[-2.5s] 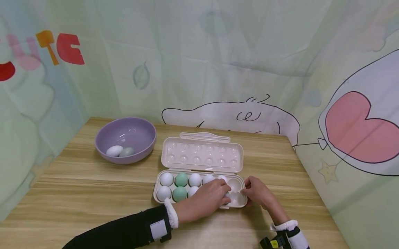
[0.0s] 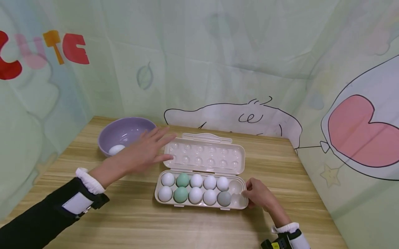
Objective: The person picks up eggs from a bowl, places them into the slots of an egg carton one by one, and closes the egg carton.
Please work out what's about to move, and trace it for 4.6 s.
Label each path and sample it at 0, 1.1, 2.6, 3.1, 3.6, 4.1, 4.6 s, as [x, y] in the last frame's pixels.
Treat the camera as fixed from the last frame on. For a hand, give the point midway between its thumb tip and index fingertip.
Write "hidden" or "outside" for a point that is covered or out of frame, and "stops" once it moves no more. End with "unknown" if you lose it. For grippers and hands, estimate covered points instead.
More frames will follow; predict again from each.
grey egg: [129, 151] [129, 151] hidden hidden [134, 143] [136, 129] [162, 121]
left hand: [168, 145] [132, 136] unknown

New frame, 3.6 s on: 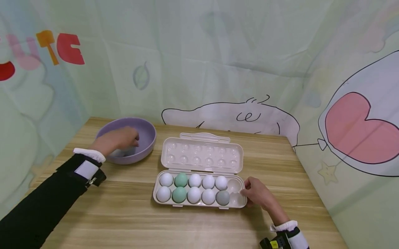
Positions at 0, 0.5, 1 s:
grey egg: [131, 144] [133, 129] [159, 121]
left hand: [132, 143] [136, 126] [159, 117]

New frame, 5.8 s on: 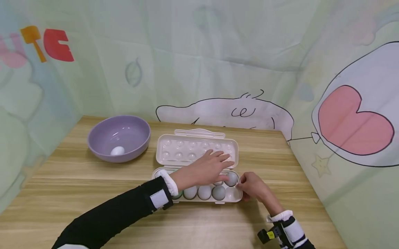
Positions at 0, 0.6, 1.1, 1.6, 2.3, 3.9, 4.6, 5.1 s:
white egg: [117, 151] [117, 151] [117, 151] [117, 151] [117, 151] [117, 146] [123, 121] [155, 122]
left hand: [224, 170] [202, 158] [179, 146] [156, 139] [125, 133] [113, 146] [124, 119] [154, 119]

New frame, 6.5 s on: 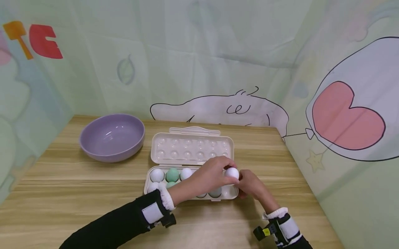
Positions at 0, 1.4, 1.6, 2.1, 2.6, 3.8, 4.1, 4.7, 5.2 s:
white egg: [232, 176] [230, 187] [230, 188] stops
left hand: [229, 175] [225, 186] [225, 188] [224, 187] [224, 187] [176, 161] [161, 156] [146, 141] [144, 130]
right hand: [227, 183] [227, 184] [226, 184] [226, 184] [226, 184] [228, 181] [229, 175] [228, 161] [228, 147]

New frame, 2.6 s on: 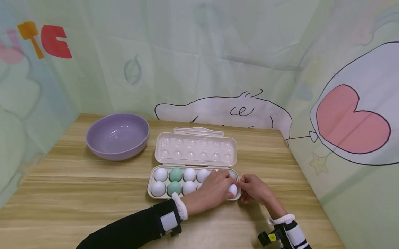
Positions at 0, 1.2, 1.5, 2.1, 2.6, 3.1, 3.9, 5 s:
left hand: [227, 188] [179, 161] [165, 155] [150, 141] [149, 129] [152, 124] [157, 126] [158, 131]
right hand: [229, 185] [230, 182] [232, 176] [231, 162] [231, 148] [226, 139] [225, 136] [226, 141]

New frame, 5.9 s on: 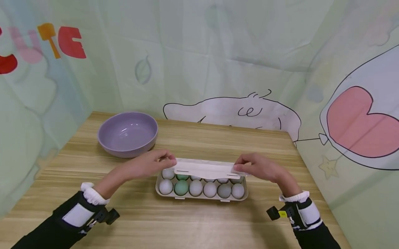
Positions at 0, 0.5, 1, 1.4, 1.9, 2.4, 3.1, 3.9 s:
left hand: [169, 161] [171, 177] [174, 178] [175, 181] [179, 185] stops
right hand: [226, 168] [220, 173] [217, 180] [216, 184] [213, 186] stops

